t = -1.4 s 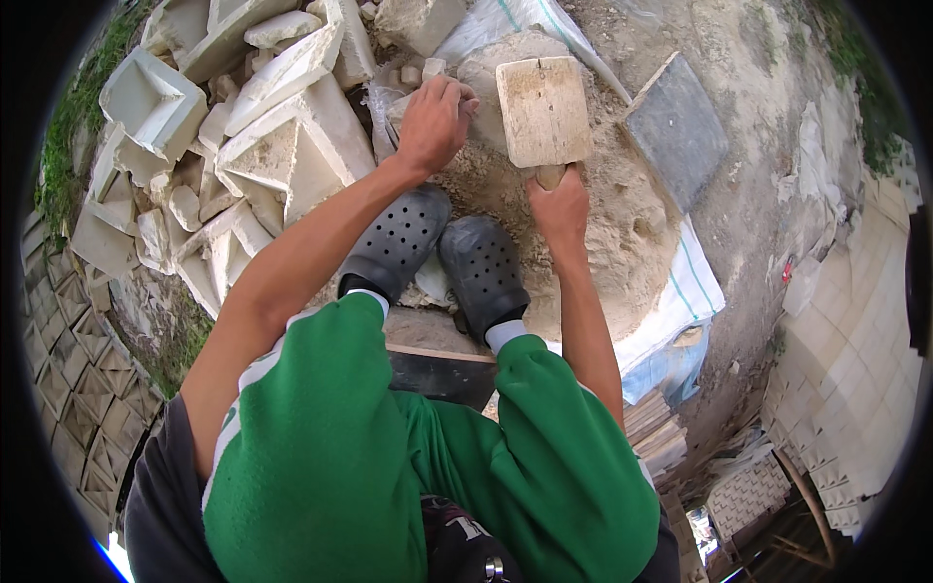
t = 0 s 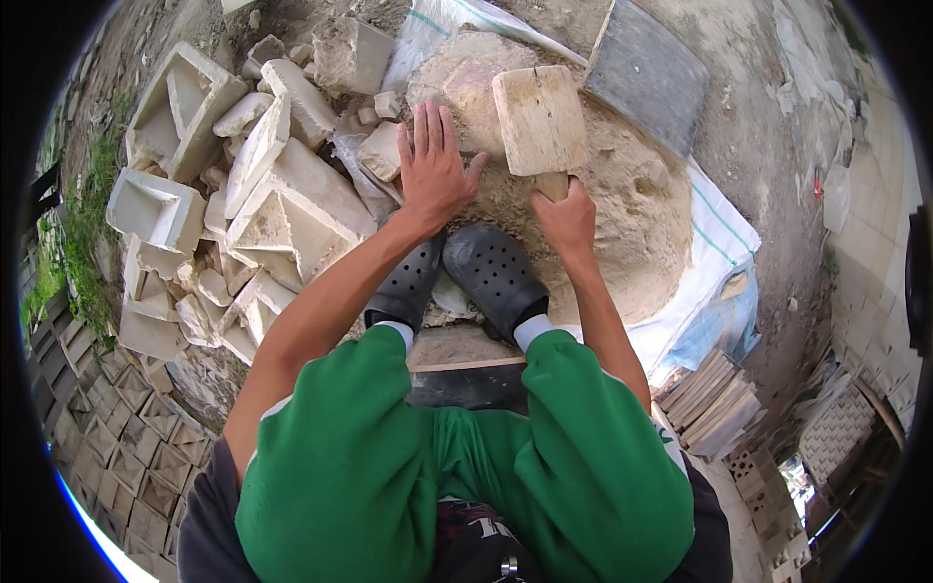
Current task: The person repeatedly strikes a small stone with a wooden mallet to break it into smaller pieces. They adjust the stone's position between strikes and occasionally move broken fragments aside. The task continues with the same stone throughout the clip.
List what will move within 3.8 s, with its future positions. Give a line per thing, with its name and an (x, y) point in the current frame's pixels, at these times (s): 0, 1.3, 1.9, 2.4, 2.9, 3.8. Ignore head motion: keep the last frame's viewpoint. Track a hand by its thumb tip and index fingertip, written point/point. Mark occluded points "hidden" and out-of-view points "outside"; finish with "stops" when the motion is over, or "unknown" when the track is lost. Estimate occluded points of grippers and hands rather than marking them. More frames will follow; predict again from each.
wooden mallet: (539, 122) (524, 95) (521, 103) (525, 98) (514, 89) (501, 94)
right hand: (535, 190)/(556, 186) (517, 163)/(542, 155) (508, 169)/(534, 150) (508, 163)/(520, 165) (507, 159)/(516, 160) (498, 164)/(510, 163)

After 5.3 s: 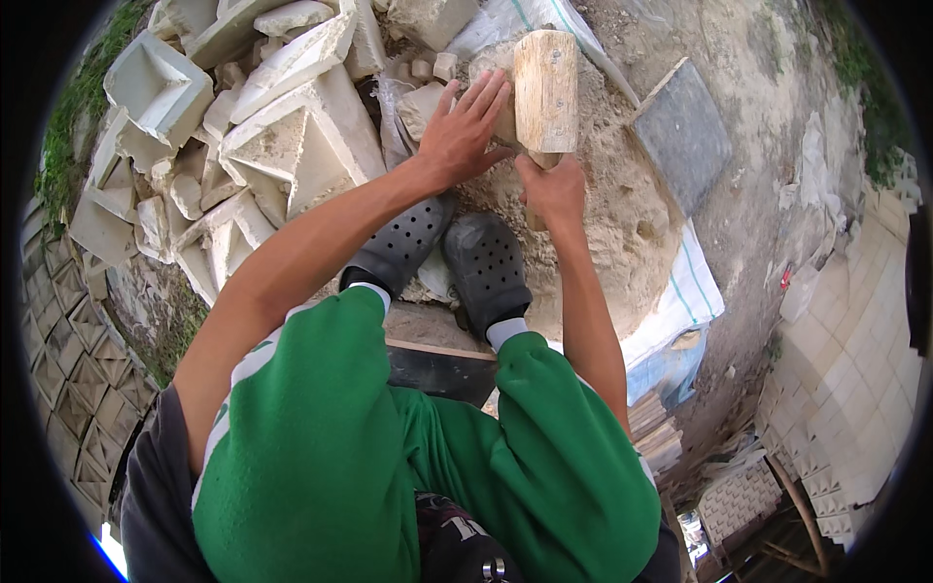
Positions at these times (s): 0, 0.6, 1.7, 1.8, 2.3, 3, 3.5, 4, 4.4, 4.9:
wooden mallet: (545, 93) (547, 93) (555, 92) (573, 102) (589, 115) (643, 160) (625, 153) (644, 164) (634, 158) (626, 161)
left hand: (509, 151)/(507, 83) (504, 147)/(478, 74) (490, 153)/(469, 81) (490, 153)/(468, 82) (495, 147)/(478, 83) (562, 202)/(577, 146) (554, 206)/(568, 145) (567, 217)/(582, 153) (562, 224)/(569, 169) (452, 139)/(443, 134)
right hand: (523, 155)/(541, 154) (522, 160)/(534, 165) (521, 159)/(537, 160) (522, 159)/(535, 153) (532, 166)/(544, 160) (591, 196)/(592, 203) (573, 197)/(577, 208) (589, 200)/(588, 206) (582, 198)/(582, 205) (577, 202)/(578, 212)

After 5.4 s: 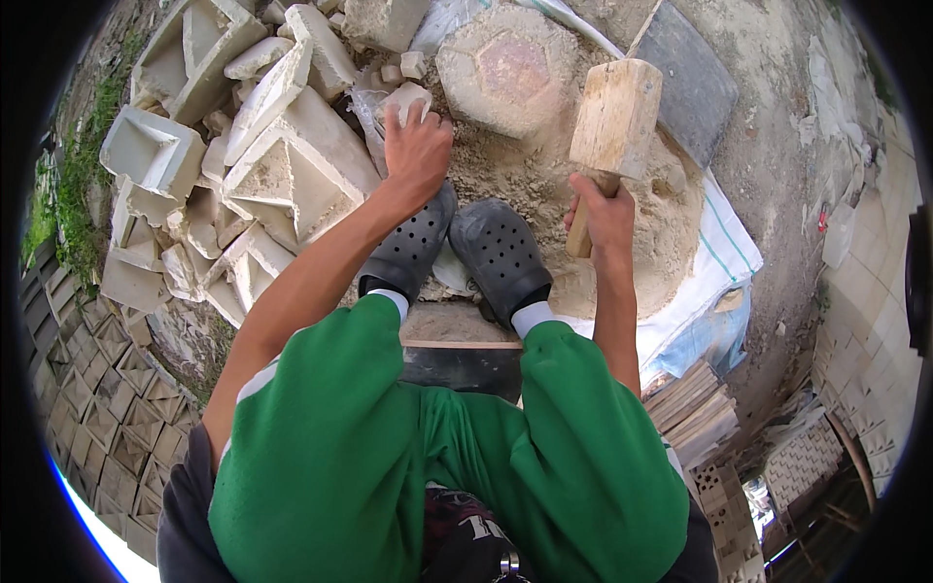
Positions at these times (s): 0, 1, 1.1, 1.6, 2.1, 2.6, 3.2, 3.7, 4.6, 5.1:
wooden mallet: (615, 120) (600, 120) (600, 121) (602, 122) (574, 91) (554, 72) (561, 72) (554, 72) (553, 62) (569, 61)
left hand: (439, 137)/(441, 132) (456, 164)/(458, 155) (455, 164)/(460, 153) (490, 107)/(487, 92) (481, 77)/(490, 55) (492, 91)/(495, 77) (488, 87)/(490, 76) (487, 87)/(481, 71) (489, 90)/(488, 81) (499, 94)/(499, 84)
right hand: (573, 173)/(580, 183) (565, 177)/(572, 186) (566, 176)/(572, 186) (564, 177)/(574, 185) (538, 160)/(552, 165) (514, 140)/(532, 135) (519, 137)/(535, 133) (519, 137)/(534, 135) (519, 133)/(537, 131) (535, 136)/(549, 140)

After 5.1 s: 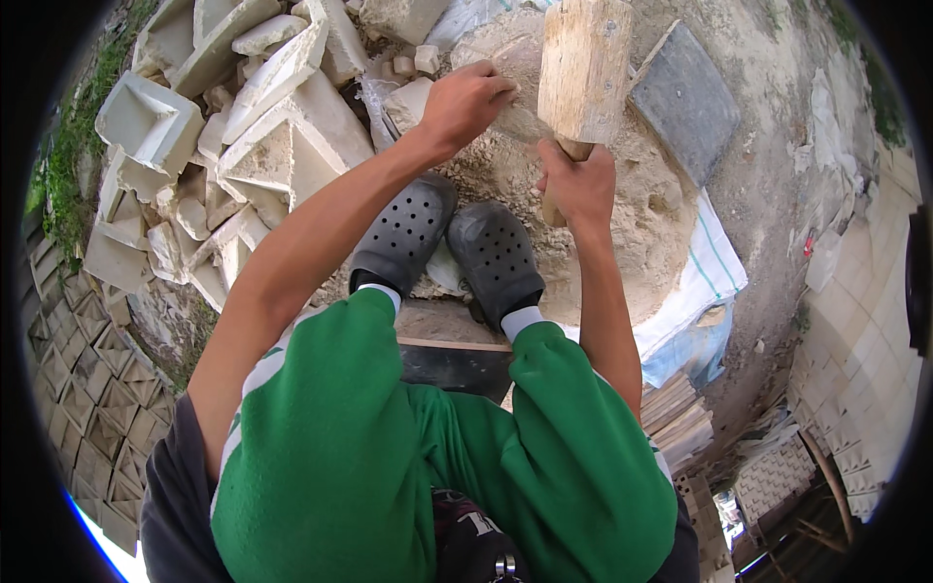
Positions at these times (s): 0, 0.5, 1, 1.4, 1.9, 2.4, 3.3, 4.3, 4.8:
wooden mallet: (585, 71) (563, 79) (544, 75) (538, 72) (547, 69) (541, 85) (542, 88) (548, 67) (559, 77)
left hand: (510, 96)/(510, 87) (513, 88)/(509, 70) (501, 93)/(506, 71) (484, 100)/(503, 82) (495, 99)/(497, 88) (494, 96)/(501, 89) (494, 94)/(493, 80) (499, 98)/(496, 84) (505, 96)/(499, 85)
right hand: (543, 143)/(555, 147) (532, 144)/(548, 145) (522, 143)/(537, 141) (530, 141)/(536, 135) (516, 144)/(525, 151) (523, 157)/(535, 161) (528, 159)/(539, 167) (527, 142)/(539, 150) (529, 146)/(541, 156)

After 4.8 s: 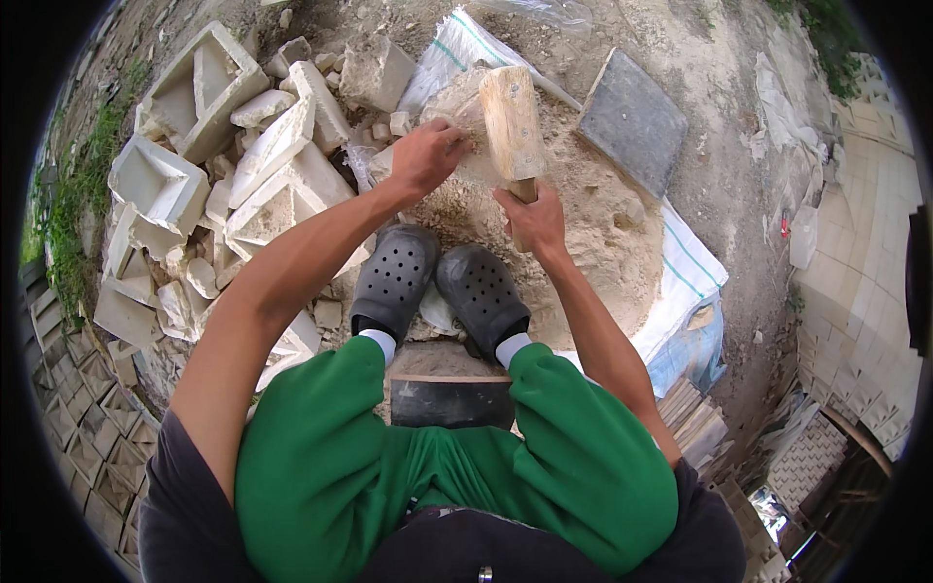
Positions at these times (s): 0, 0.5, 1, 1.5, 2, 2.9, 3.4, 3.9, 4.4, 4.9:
wooden mallet: (513, 124) (509, 122) (489, 119) (497, 111) (506, 120) (501, 113) (513, 120) (524, 118) (512, 118) (510, 121)
left hand: (469, 149)/(464, 140) (469, 141)/(464, 123) (455, 144)/(451, 137) (454, 149)/(450, 131) (456, 151)/(455, 133) (455, 151)/(458, 138) (465, 145)/(463, 136) (471, 129)/(467, 121) (463, 154)/(457, 146) (455, 147)/(451, 140)

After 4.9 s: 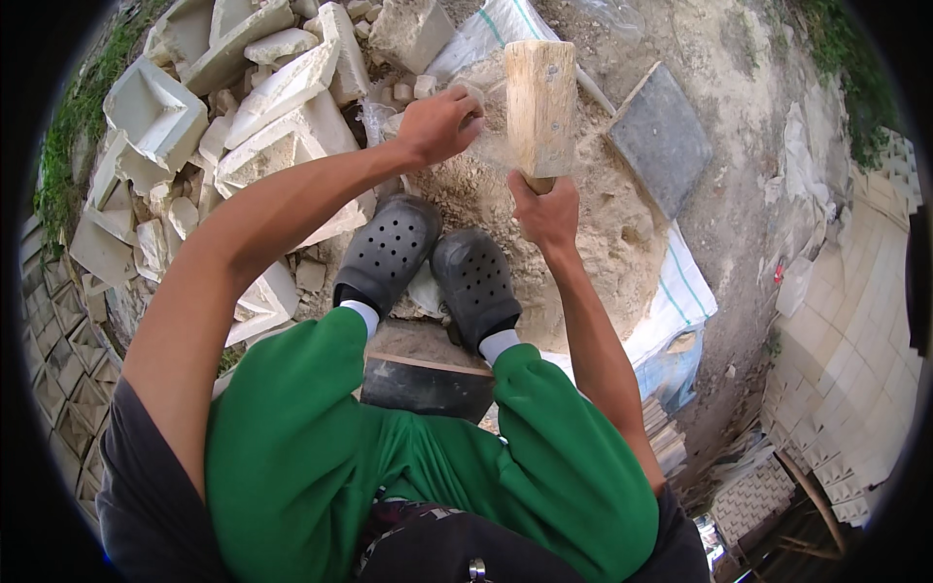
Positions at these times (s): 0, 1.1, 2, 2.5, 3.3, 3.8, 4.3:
wooden mallet: (541, 111) (534, 111) (512, 112) (517, 116) (530, 129) (539, 164) (574, 175)
left hand: (478, 125)/(475, 116) (481, 110)/(477, 102) (462, 96)/(460, 87) (459, 99)/(460, 87) (457, 104)/(466, 74) (455, 109)/(466, 81) (489, 124)/(483, 75)
right hand: (511, 177)/(526, 178) (517, 178)/(531, 185) (502, 184)/(518, 185) (507, 186)/(520, 188) (518, 198)/(527, 207) (520, 224)/(535, 219) (541, 235)/(550, 241)

